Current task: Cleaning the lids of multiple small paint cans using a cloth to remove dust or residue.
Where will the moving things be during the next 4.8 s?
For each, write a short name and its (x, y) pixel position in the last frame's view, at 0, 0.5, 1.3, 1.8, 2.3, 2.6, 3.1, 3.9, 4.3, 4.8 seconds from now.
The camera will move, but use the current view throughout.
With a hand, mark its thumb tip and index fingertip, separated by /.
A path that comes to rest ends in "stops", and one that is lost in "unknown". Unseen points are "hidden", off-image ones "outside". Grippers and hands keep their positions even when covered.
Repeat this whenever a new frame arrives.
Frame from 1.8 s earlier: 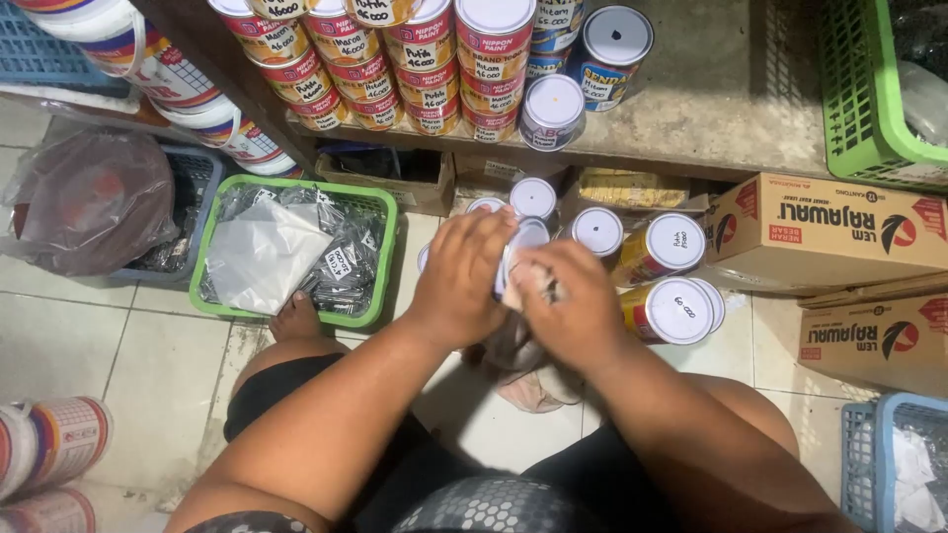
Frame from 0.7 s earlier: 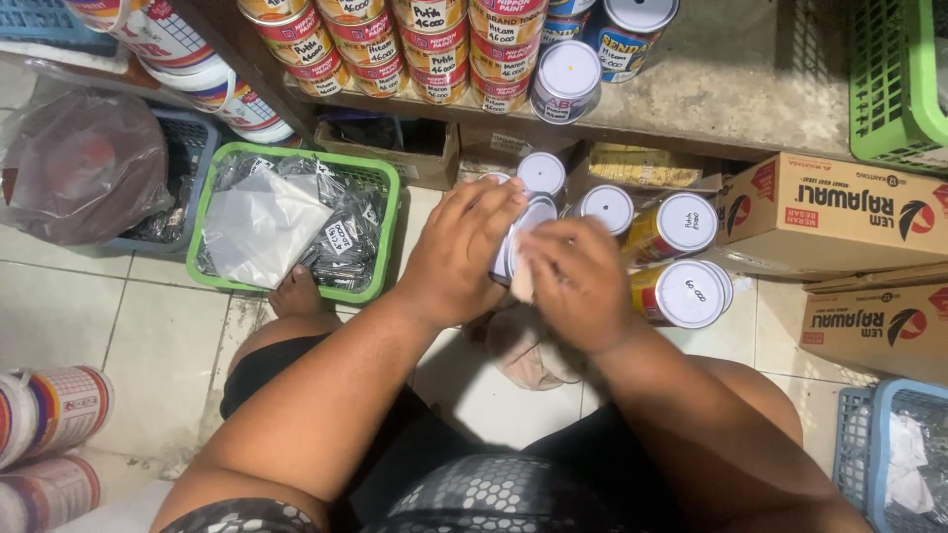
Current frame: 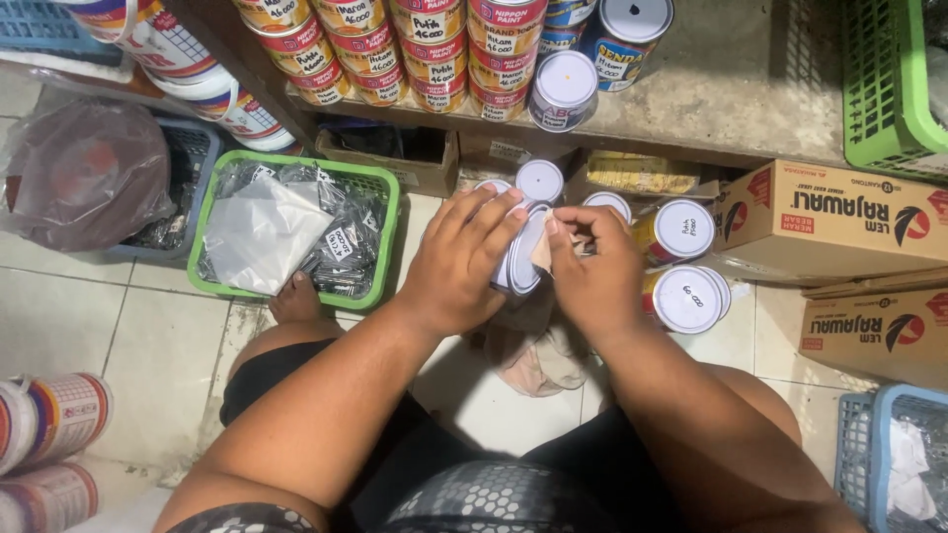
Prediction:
white ABC paint can with yellow dot on lid: (514, 250) (501, 225) (510, 237) (508, 239) (503, 228) (524, 264) (523, 258) (527, 283) (523, 280) (524, 269)
beige cleaning cloth: (536, 335) (528, 340) (547, 349) (541, 349) (533, 353) (545, 361) stops
left hand: (501, 263)/(527, 210) (486, 239)/(492, 182) (499, 273)/(501, 197) (502, 273)/(490, 198) (502, 283)/(481, 183) (525, 305)/(522, 217) (522, 306)/(514, 206) (528, 343)/(529, 219) (525, 333)/(517, 222) (529, 313)/(505, 210)
right hand: (556, 223)/(560, 214) (520, 262)/(512, 254) (526, 261)/(512, 256) (525, 268)/(510, 261) (514, 300)/(502, 242) (526, 280)/(539, 217) (523, 270)/(532, 253) (535, 331)/(534, 212) (548, 313)/(549, 204) (515, 343)/(558, 203)

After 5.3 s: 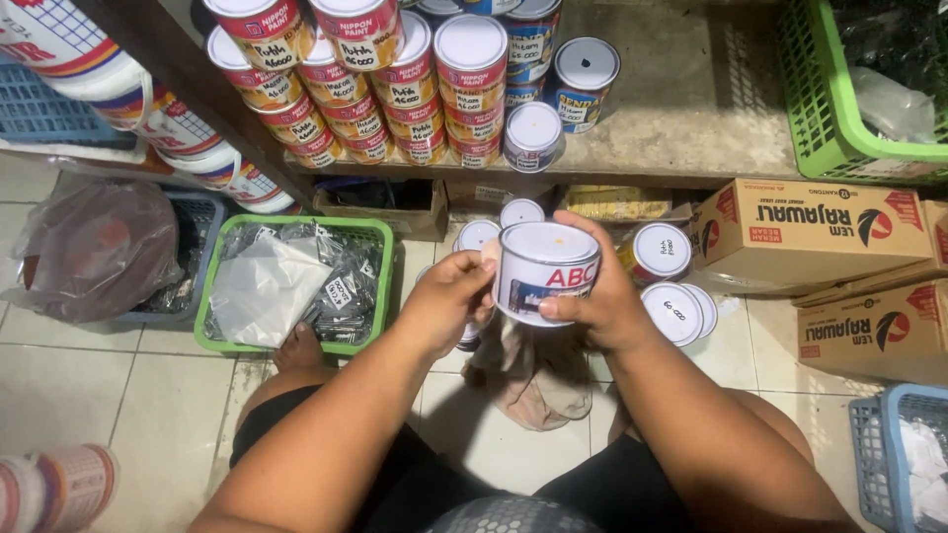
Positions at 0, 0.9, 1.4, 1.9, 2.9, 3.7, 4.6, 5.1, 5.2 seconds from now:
white ABC paint can with yellow dot on lid: (547, 272) (541, 268) (529, 278) (525, 290) (522, 298) (524, 278) (534, 271) (546, 264) (522, 288)
beige cleaning cloth: (533, 370) (513, 361) (511, 359) (517, 366) (517, 375) (533, 380) (515, 361) (523, 364) (519, 379)
left hand: (491, 264)/(498, 268) (479, 258)/(472, 244) (478, 249)/(475, 240) (489, 258)/(490, 247) (497, 270)/(500, 264) (522, 312)/(526, 308) (490, 258)/(494, 248) (484, 262)/(485, 253) (477, 253)/(481, 244)
right hand: (538, 314)/(561, 218) (519, 319)/(576, 217) (511, 319)/(555, 233) (524, 328)/(540, 256) (510, 333)/(527, 270) (516, 310)/(535, 260) (516, 312)/(559, 232) (515, 312)/(580, 221) (505, 345)/(555, 240)

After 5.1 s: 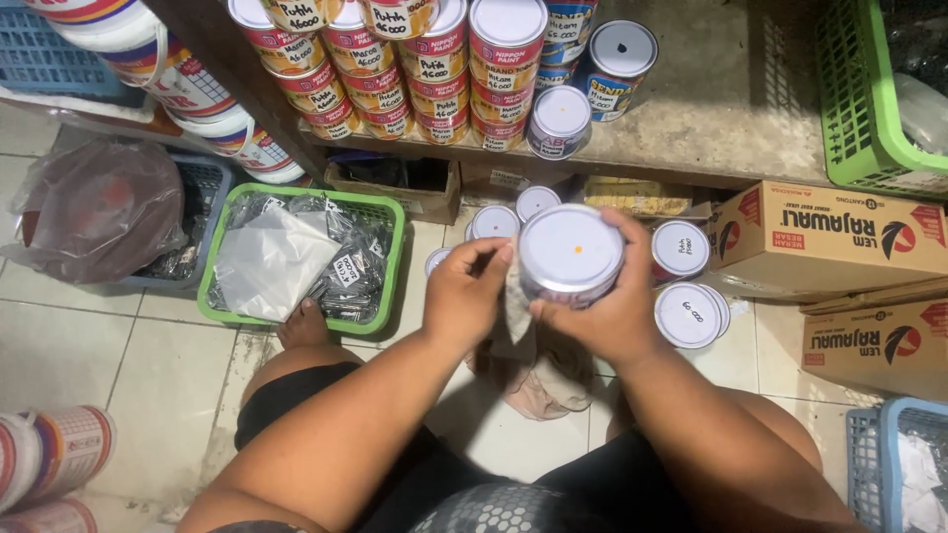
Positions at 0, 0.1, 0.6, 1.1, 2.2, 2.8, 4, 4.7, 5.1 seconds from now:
white ABC paint can with yellow dot on lid: (570, 258) (543, 282) (573, 258) (591, 256) (592, 244) (581, 256) (572, 286) (554, 284) (535, 286)
left hand: (505, 251)/(505, 242) (498, 242)/(502, 233) (512, 251)/(514, 240) (524, 267)/(528, 258) (526, 273)/(526, 260) (567, 308)/(564, 297) (508, 244)/(505, 232) (545, 330)/(524, 221) (547, 323)/(517, 238)
right hand: (534, 305)/(609, 216) (522, 338)/(581, 234) (537, 305)/(614, 222) (547, 299)/(640, 228) (545, 280)/(643, 227) (551, 285)/(629, 238) (555, 338)/(606, 217) (532, 321)/(573, 224) (613, 255)/(572, 230)

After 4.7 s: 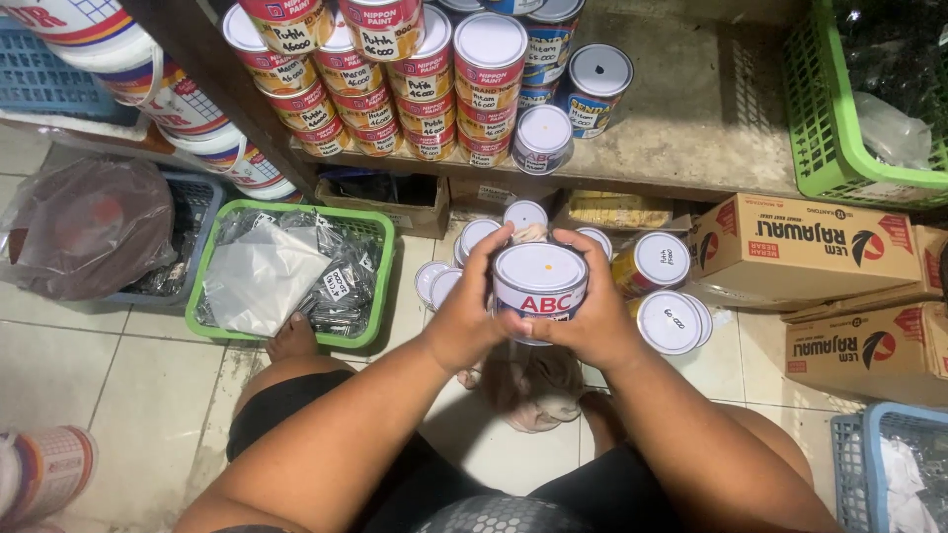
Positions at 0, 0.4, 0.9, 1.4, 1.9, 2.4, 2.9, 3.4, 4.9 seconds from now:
white ABC paint can with yellow dot on lid: (539, 290) (522, 293) (505, 268) (481, 277) (492, 274) (496, 277) (481, 276) (478, 274) (511, 280)
beige cleaning cloth: (529, 379) (528, 380) (530, 363) (534, 345) (516, 384) (517, 397) (510, 400) (509, 402) (542, 365)
left hand: (530, 332)/(509, 230) (534, 328)/(504, 246) (486, 255)/(506, 263) (455, 251)/(485, 263) (467, 262)/(495, 269) (473, 266)/(492, 282) (461, 256)/(478, 283) (464, 253)/(473, 280) (531, 333)/(481, 240)
right hand: (519, 327)/(557, 232) (596, 261)/(557, 238) (542, 264)/(534, 268) (564, 271)/(559, 268) (496, 317)/(491, 306) (484, 327)/(475, 312) (471, 318)/(466, 312) (473, 324)/(463, 308) (553, 255)/(556, 248)

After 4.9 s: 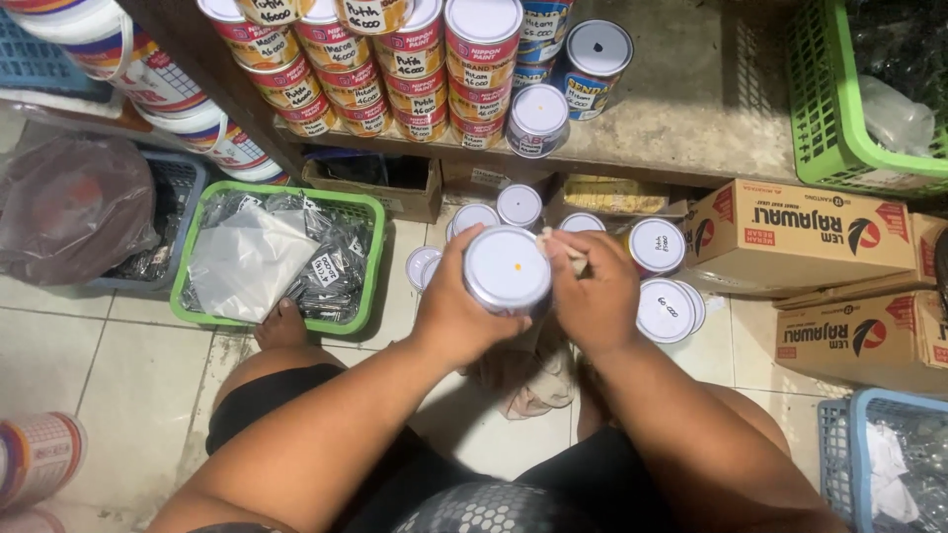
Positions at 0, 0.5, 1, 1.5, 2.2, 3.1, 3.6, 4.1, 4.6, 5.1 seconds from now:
white ABC paint can with yellow dot on lid: (507, 271) (512, 294) (509, 283) (511, 288) (520, 285) (509, 271) (509, 285) stops
beige cleaning cloth: (538, 358) (543, 349) (545, 356) (539, 358) (536, 379) (534, 353) (531, 362) (539, 352) stops
left hand: (527, 326)/(476, 229) (510, 326)/(513, 247) (500, 314)/(504, 236) (495, 319)/(510, 242) (497, 311)/(517, 244) (489, 277)/(503, 231) (487, 299)/(517, 242) stops
right hand: (550, 246)/(553, 238) (531, 262)/(562, 247) (537, 261)/(533, 243) (537, 261)/(538, 252) (522, 292)/(520, 277) (548, 262)/(555, 260) (539, 258)/(532, 242) (555, 242)/(552, 235) (552, 242)/(548, 233) (549, 242)/(547, 229)

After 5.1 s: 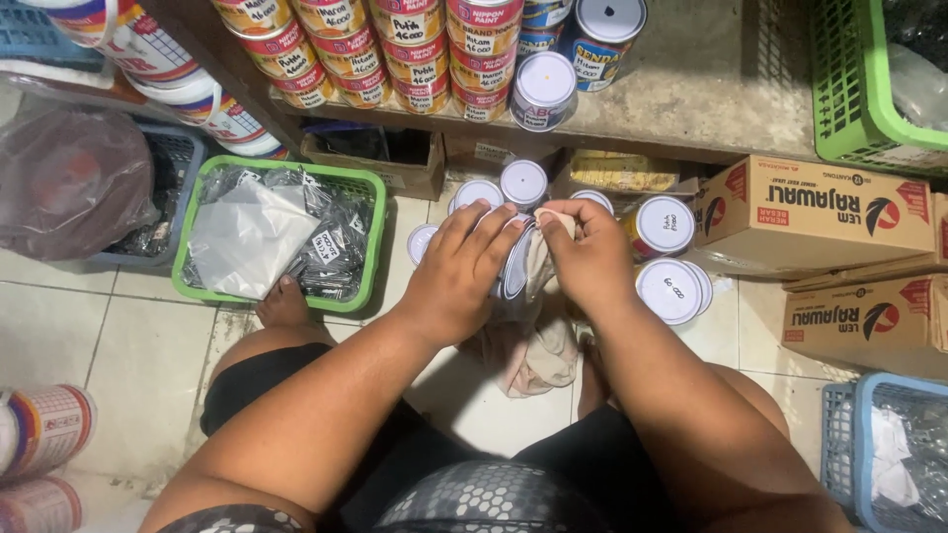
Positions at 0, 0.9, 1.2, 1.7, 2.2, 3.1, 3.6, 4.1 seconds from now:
white ABC paint can with yellow dot on lid: (512, 258) (507, 286) (514, 293) (516, 281) (533, 225) (539, 215) (535, 216) (530, 215)
beige cleaning cloth: (539, 326) (527, 379) (528, 379) (531, 387) (510, 353) (510, 326) stops
left hand: (483, 271)/(521, 221) (500, 304)/(516, 241) (488, 315)/(524, 256) (492, 280)/(530, 224) (507, 250)/(526, 182) (526, 230)/(537, 181) (531, 229)/(524, 172) (541, 229)/(521, 169)
right hand: (549, 217)/(548, 203) (525, 262)/(522, 250) (547, 252)/(548, 243) (532, 258)/(529, 244) (525, 242)/(525, 224) (532, 241)/(529, 226) (528, 256)/(526, 245) (530, 255)/(528, 242)

